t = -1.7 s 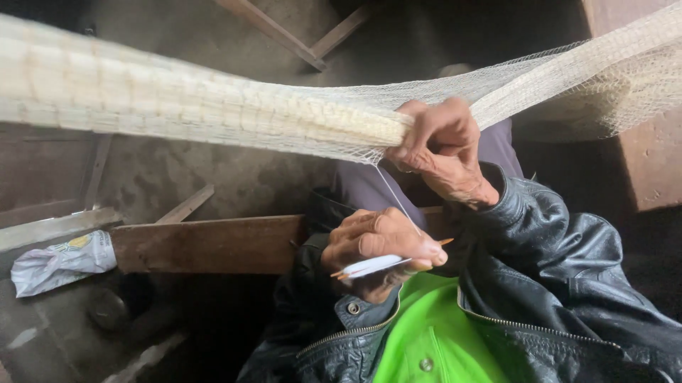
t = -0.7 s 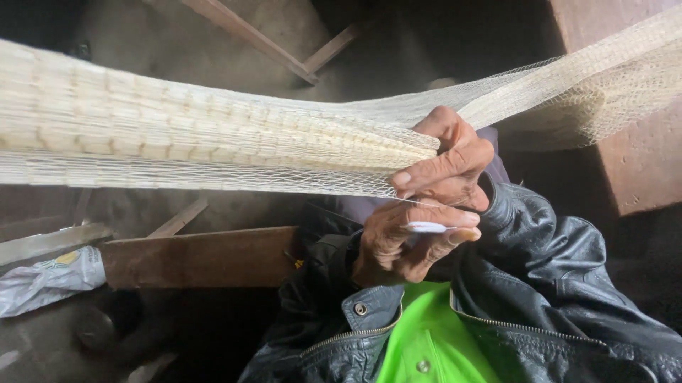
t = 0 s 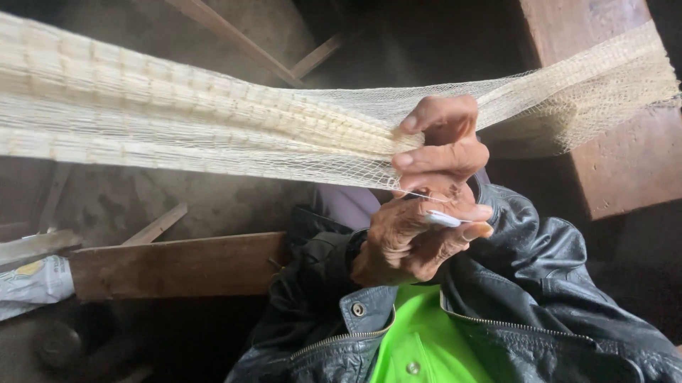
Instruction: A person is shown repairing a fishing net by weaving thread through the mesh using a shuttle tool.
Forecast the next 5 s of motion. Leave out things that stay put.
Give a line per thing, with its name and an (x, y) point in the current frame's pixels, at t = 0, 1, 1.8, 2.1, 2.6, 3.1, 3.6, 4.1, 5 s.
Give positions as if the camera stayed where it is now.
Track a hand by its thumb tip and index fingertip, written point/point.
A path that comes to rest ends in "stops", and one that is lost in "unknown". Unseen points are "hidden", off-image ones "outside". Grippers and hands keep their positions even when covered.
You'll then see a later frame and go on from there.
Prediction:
cream fishing net: (336, 136) (349, 155) (338, 135) (338, 131) (372, 137) (382, 120) (363, 117) (361, 119) (357, 139)
netting shuttle wound with white thread: (443, 219) (436, 225) (368, 242) (344, 268) (383, 255) (376, 228) (357, 222) (343, 198) (328, 238)
left hand: (479, 229)/(479, 208) (471, 241)/(484, 231) (376, 241)/(389, 230) (361, 251)/(365, 233) (381, 268)/(374, 265) (372, 251)/(377, 234) (360, 240)/(363, 224) (346, 214)/(342, 208) (338, 249)/(341, 238)
right hand: (406, 190)/(398, 164) (454, 225)/(405, 190) (407, 141)/(399, 138) (408, 129)/(402, 125) (481, 176)/(431, 126) (461, 101)/(461, 104) (463, 98)/(466, 101) (458, 106)/(462, 112) (454, 127)/(458, 124)

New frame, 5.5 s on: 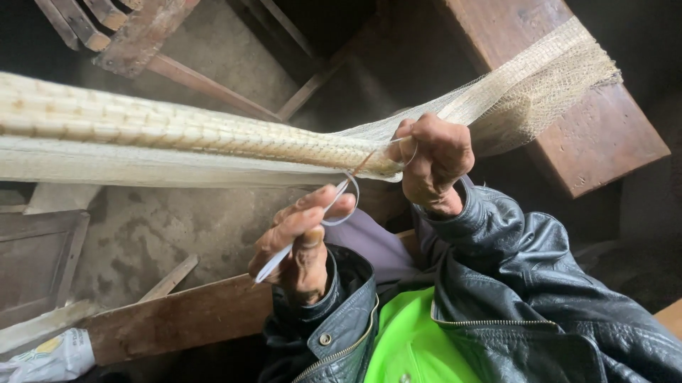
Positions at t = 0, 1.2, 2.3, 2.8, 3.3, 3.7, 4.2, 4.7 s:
cream fishing net: (325, 157) (321, 153) (313, 152) (312, 158) (298, 160) (294, 152) (274, 156) (300, 136)
netting shuttle wound with white thread: (309, 224) (306, 181) (288, 172) (313, 180) (357, 160) (356, 160) (285, 252) (254, 253)
left hand: (311, 237)/(319, 218) (295, 185)/(289, 172) (295, 174)/(268, 138) (316, 173)/(325, 180) (336, 170)/(335, 181) (335, 221)/(315, 201) (264, 306)/(271, 287) (205, 263)/(215, 259)
right hand: (411, 133)/(403, 137) (381, 149)/(383, 155) (367, 156)/(363, 169) (373, 174)/(367, 174) (370, 174)/(350, 147) (357, 168)/(343, 153) (319, 165)/(316, 155) (351, 155)/(356, 99)

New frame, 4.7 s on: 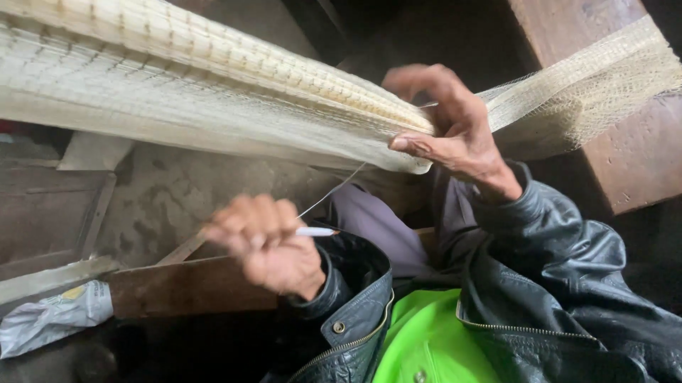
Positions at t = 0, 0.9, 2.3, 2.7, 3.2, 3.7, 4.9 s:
cream fishing net: (341, 117) (357, 128) (358, 122) (357, 129) (361, 108) (350, 96) (337, 101)
netting shuttle wound with white thread: (282, 232) (326, 226) hidden (357, 186) (324, 220) (297, 233) (296, 230)
left hand: (234, 237)/(244, 234) (360, 202)/(363, 193) (367, 200)/(385, 185) (361, 165)/(366, 158) (326, 200)/(315, 217) (298, 216)/(294, 222) (297, 205)/(295, 207)
right hand: (391, 142)/(405, 84) (413, 147)/(415, 132) (417, 133)/(427, 127) (416, 149)/(418, 133) (465, 91)/(467, 87) outside outside

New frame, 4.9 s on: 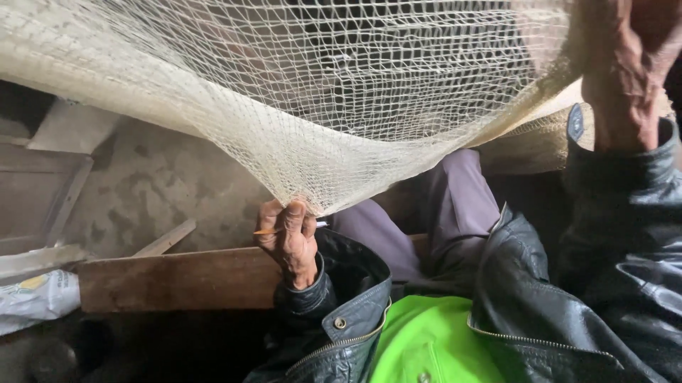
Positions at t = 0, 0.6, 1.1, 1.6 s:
cream fishing net: (346, 101) (283, 149) (291, 146) (298, 125)
netting shuttle wound with white thread: (292, 228) (308, 229) (309, 227) (313, 227)
left hand: (295, 203)/(293, 205) (325, 203)/(322, 207) (324, 201)/(317, 216) (325, 206)/(336, 209)
right hand: outside (322, 172)/(316, 151) (333, 172)/(327, 169) (337, 162)/(338, 160)

